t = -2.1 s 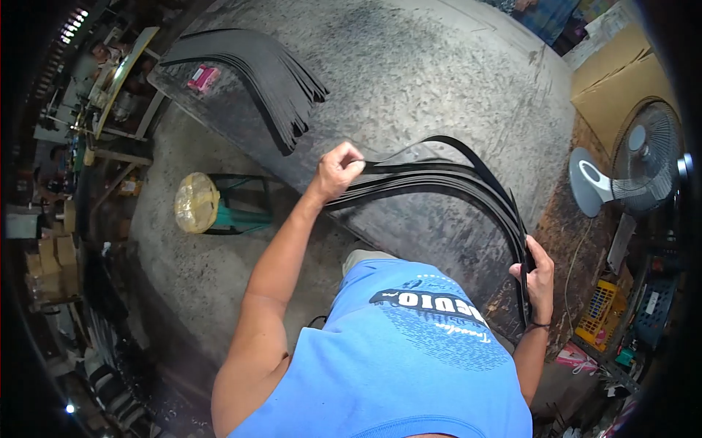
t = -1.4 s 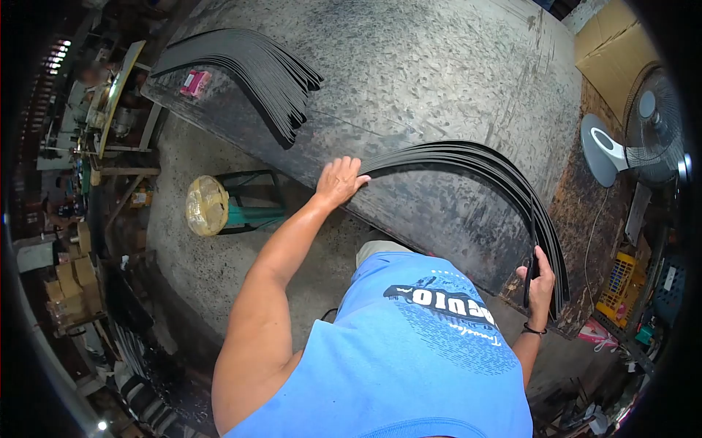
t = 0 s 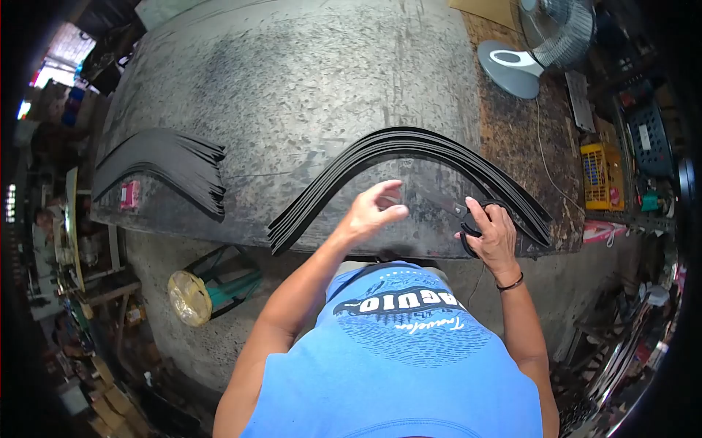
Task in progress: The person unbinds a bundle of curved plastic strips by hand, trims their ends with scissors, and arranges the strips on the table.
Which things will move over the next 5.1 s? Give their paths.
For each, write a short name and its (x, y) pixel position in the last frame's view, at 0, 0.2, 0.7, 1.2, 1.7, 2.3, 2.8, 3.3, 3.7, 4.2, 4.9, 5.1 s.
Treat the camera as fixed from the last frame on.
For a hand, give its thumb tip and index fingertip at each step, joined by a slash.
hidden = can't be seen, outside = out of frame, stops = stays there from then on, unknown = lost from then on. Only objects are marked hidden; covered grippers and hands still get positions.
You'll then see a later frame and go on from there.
bundle of curved black strips: (400, 140) (400, 140) (400, 140) (400, 140) (400, 140) (377, 138) (385, 133) (201, 145) (121, 188) (113, 158) (147, 139) (146, 141)
black-handled scissors: (461, 211) (481, 220) (573, 196) hidden hidden hidden hidden hidden hidden hidden hidden hidden
left hand: (400, 209)/(397, 186) (444, 208)/(434, 216) (460, 243)/(451, 255) (385, 333)/(382, 339) (359, 307)/(342, 305) (323, 216)/(294, 196) (319, 240)/(303, 235) (187, 308)/(177, 306) (128, 311)/(123, 309) (90, 241)/(86, 239) (102, 185)/(101, 179) (105, 185)/(103, 178)
right hand: (463, 236)/(471, 199) (481, 248)/(482, 215) (566, 199)/(576, 184) (555, 155)/(563, 149) (475, 186)/(482, 150) (491, 199)/(501, 185) (487, 191)/(502, 182) (346, 167)/(356, 144) (208, 226)/(215, 212) (174, 165)/(177, 150) stops

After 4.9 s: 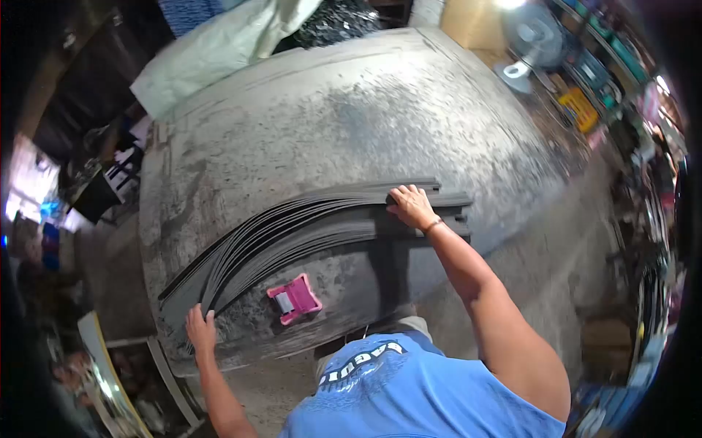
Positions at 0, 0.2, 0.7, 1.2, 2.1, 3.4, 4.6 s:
bundle of curved black strips: (294, 211) (287, 216) (322, 213) stops
left hand: (210, 310)/(196, 303) (212, 308)/(199, 300) (214, 299)/(187, 285) (345, 239)/(318, 211) (526, 188)/(521, 188) (507, 180)/(505, 182) (512, 175)/(506, 178)
right hand: (391, 208)/(394, 196) (389, 214)/(392, 196) (465, 256)/(479, 236) (534, 285)/(538, 280) (598, 131)/(597, 130) (566, 57)/(567, 59) (566, 70)/(566, 73)

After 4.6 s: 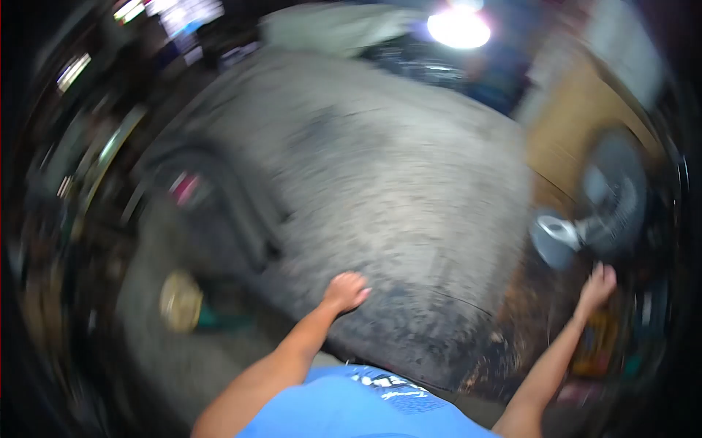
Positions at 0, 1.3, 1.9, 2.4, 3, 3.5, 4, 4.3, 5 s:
bundle of curved black strips: (230, 175) (230, 175) (230, 175) (230, 175) (230, 175) (230, 175) (230, 175) (230, 175) (220, 143)
wide stack of gray strips: (219, 186) (219, 186) (219, 186) (219, 186) (219, 186) (219, 186) (219, 186) (219, 186) (199, 158)
green stool with taped seat: (191, 303) (148, 285) (151, 281) (181, 247) hidden hidden hidden hidden (181, 234)
left hand: (369, 291)/(360, 287) (184, 270)/(185, 275) (169, 252)/(170, 254) (183, 267)/(190, 268) (198, 252)/(207, 251) (199, 249)/(207, 245) (154, 230)/(162, 227) (148, 178)/(148, 167) (175, 162)/(173, 140)
right hand: (600, 263)/(597, 268) (192, 216)/(198, 221) (195, 198)/(198, 199) (200, 210)/(204, 203) (198, 220)/(203, 210) (199, 220)/(203, 212) (196, 218)/(201, 214) (203, 219)/(205, 212) (225, 182)/(228, 165)

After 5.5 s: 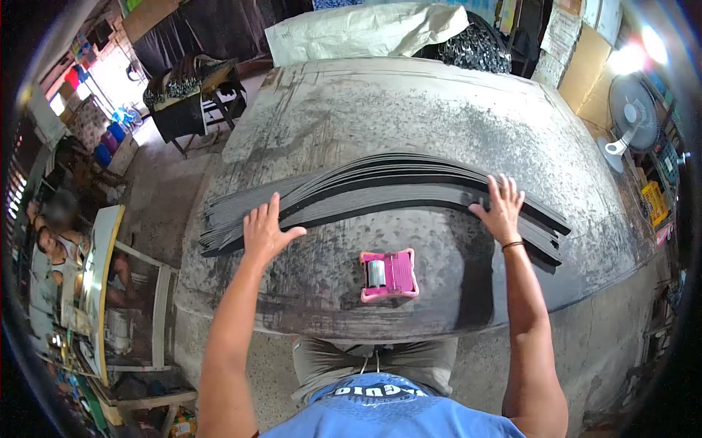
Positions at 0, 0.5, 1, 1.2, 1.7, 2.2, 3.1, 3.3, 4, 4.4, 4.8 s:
bundle of curved black strips: (395, 168) (385, 168) (384, 218) (379, 218) (385, 218) (387, 201) (387, 205) (369, 203) (375, 206) (374, 208) (371, 214)
wide stack of gray strips: (389, 194) (371, 183) stops
left hand: (302, 231)/(274, 195) (272, 221)/(255, 216) (273, 276)/(256, 256) (296, 263)/(281, 239) (304, 243)/(288, 233) (304, 223)/(286, 210) (267, 241)/(253, 222) (234, 259)/(206, 246) (229, 269)/(216, 272) (233, 276)/(217, 276) (322, 298)/(318, 292)
right hand: (475, 206)/(492, 175) (505, 194)/(510, 183) (494, 249)/(500, 230) (486, 247)/(492, 225) (480, 238)/(488, 223) (481, 215)/(491, 201) (520, 230)/(527, 212) (501, 247)/(511, 227) (462, 292)/(470, 276) (414, 320)/(419, 301) (415, 311)/(420, 293)

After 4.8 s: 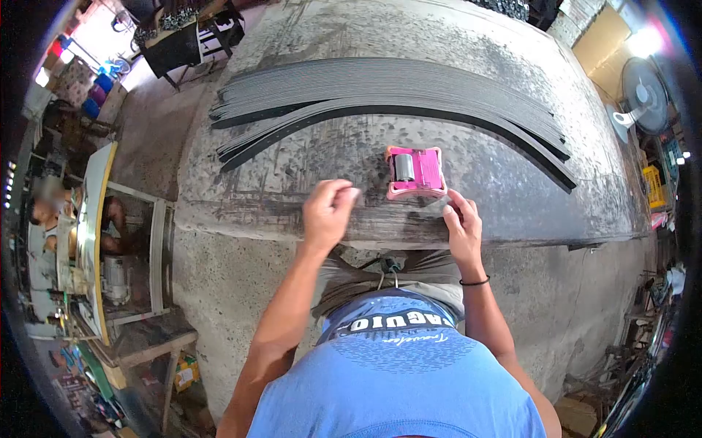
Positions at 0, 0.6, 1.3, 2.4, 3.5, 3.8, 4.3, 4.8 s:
left hand: (350, 190)/(345, 184) (397, 190)/(391, 180) (398, 187)/(393, 180) (386, 157)/(383, 151) (392, 153)/(391, 147) stops
right hand: (446, 209)/(450, 193) (441, 203)/(440, 189) (442, 202)/(440, 188) (458, 170)/(444, 167) (460, 153)/(439, 161) (459, 159)/(442, 159) (399, 217)/(418, 178) (395, 217)/(410, 176)

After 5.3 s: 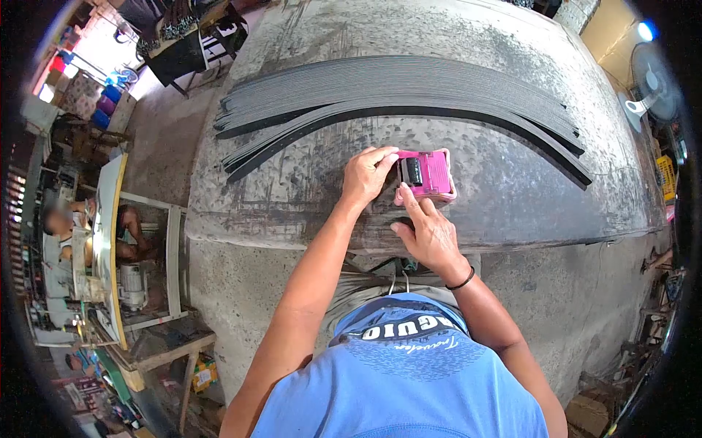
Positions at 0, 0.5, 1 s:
left hand: (396, 156)/(393, 150) (368, 155)/(369, 152) (328, 168)/(329, 161)
right hand: (401, 229)/(408, 185) (517, 209)/(532, 189) (535, 204)/(528, 189)

